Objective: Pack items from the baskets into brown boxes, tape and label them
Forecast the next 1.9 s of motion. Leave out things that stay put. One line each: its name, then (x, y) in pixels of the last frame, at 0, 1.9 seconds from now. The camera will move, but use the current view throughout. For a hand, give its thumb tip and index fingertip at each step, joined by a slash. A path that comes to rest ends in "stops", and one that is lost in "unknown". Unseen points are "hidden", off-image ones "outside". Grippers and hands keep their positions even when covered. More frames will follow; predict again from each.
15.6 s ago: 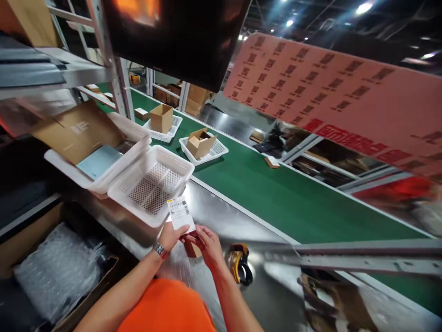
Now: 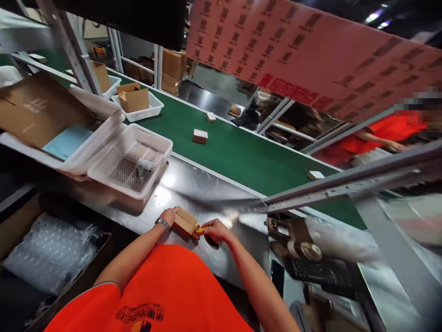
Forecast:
small brown folding carton: (184, 222) (189, 205)
yellow and black tape dispenser: (209, 237) (230, 223)
left hand: (176, 211)/(178, 212) (144, 172)/(142, 172)
right hand: (200, 234)/(201, 232) (201, 202)/(200, 205)

